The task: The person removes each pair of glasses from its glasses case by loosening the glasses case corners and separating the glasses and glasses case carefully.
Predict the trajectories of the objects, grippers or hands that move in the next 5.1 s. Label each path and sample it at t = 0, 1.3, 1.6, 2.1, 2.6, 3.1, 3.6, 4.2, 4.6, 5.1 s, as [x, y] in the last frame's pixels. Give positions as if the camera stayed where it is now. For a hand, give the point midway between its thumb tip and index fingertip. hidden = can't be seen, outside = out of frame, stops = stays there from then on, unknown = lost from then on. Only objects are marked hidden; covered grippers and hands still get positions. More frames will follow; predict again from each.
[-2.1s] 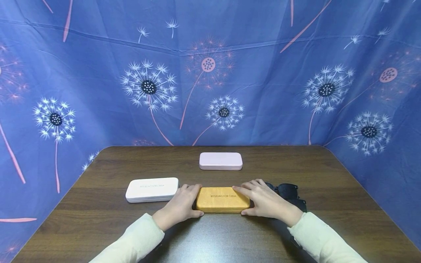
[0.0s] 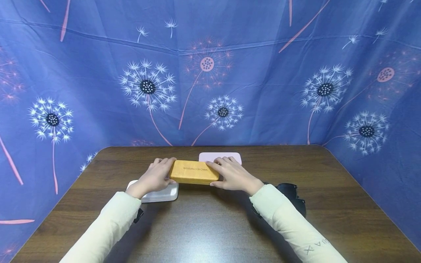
yellow-orange glasses case: [195, 172] [174, 166] stops
left hand: [178, 172] [158, 166] [157, 169] [154, 167] [154, 168] [159, 162] [182, 160] [201, 163] [203, 164] [205, 165]
right hand: [212, 175] [188, 167] [187, 169] [187, 171] [190, 171] [206, 166] [225, 161] [238, 161] [240, 162] [240, 164]

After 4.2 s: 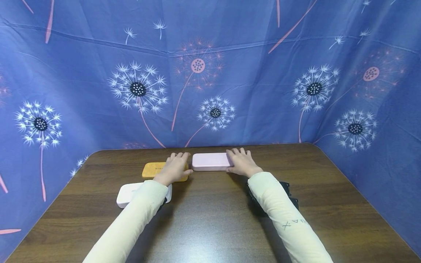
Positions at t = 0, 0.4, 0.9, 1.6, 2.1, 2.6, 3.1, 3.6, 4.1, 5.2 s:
pink glasses case: [213, 161] [213, 161] [213, 162] [213, 162] [213, 162] [213, 161] [213, 163] [213, 169] [213, 176] [212, 192]
left hand: [194, 164] [196, 165] [199, 166] [200, 163] [199, 162] [200, 162] [201, 163] [200, 171] [199, 178] [196, 197]
right hand: [230, 161] [233, 162] [233, 164] [232, 163] [232, 164] [232, 163] [233, 163] [233, 170] [234, 177] [233, 194]

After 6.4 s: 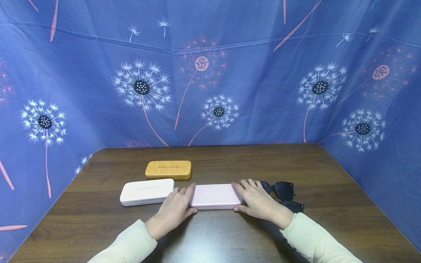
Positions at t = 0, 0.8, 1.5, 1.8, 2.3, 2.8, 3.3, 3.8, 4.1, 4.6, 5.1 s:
right hand: [237, 198] [237, 197] [238, 200] [238, 201] [238, 201] [238, 199] [238, 196] [238, 193] [238, 191] [237, 190] [239, 185]

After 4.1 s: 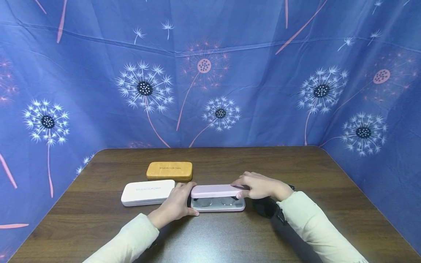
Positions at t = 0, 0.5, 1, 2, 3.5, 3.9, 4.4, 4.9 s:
right hand: [239, 192] [238, 191] [239, 186] [239, 176] [222, 197] stops

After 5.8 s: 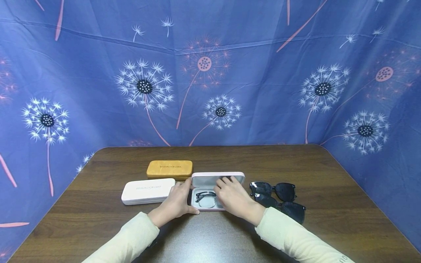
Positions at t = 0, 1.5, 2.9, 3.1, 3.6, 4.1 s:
clear-lens eyeglasses with black frame: [215, 198] [220, 197] [226, 216] [226, 220] [227, 225] [227, 228]
right hand: [221, 197] [228, 195] [233, 214] [233, 218] [232, 223] [231, 225]

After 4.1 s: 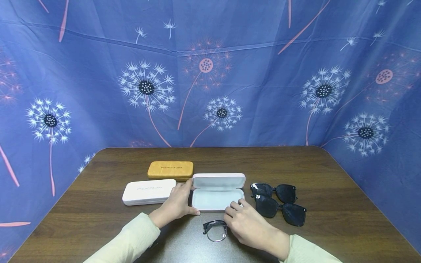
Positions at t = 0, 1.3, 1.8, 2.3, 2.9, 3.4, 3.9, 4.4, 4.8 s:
right hand: [232, 226] [237, 182] [239, 173] [238, 174] [237, 174] [236, 175] [235, 179] [235, 184] [235, 186]

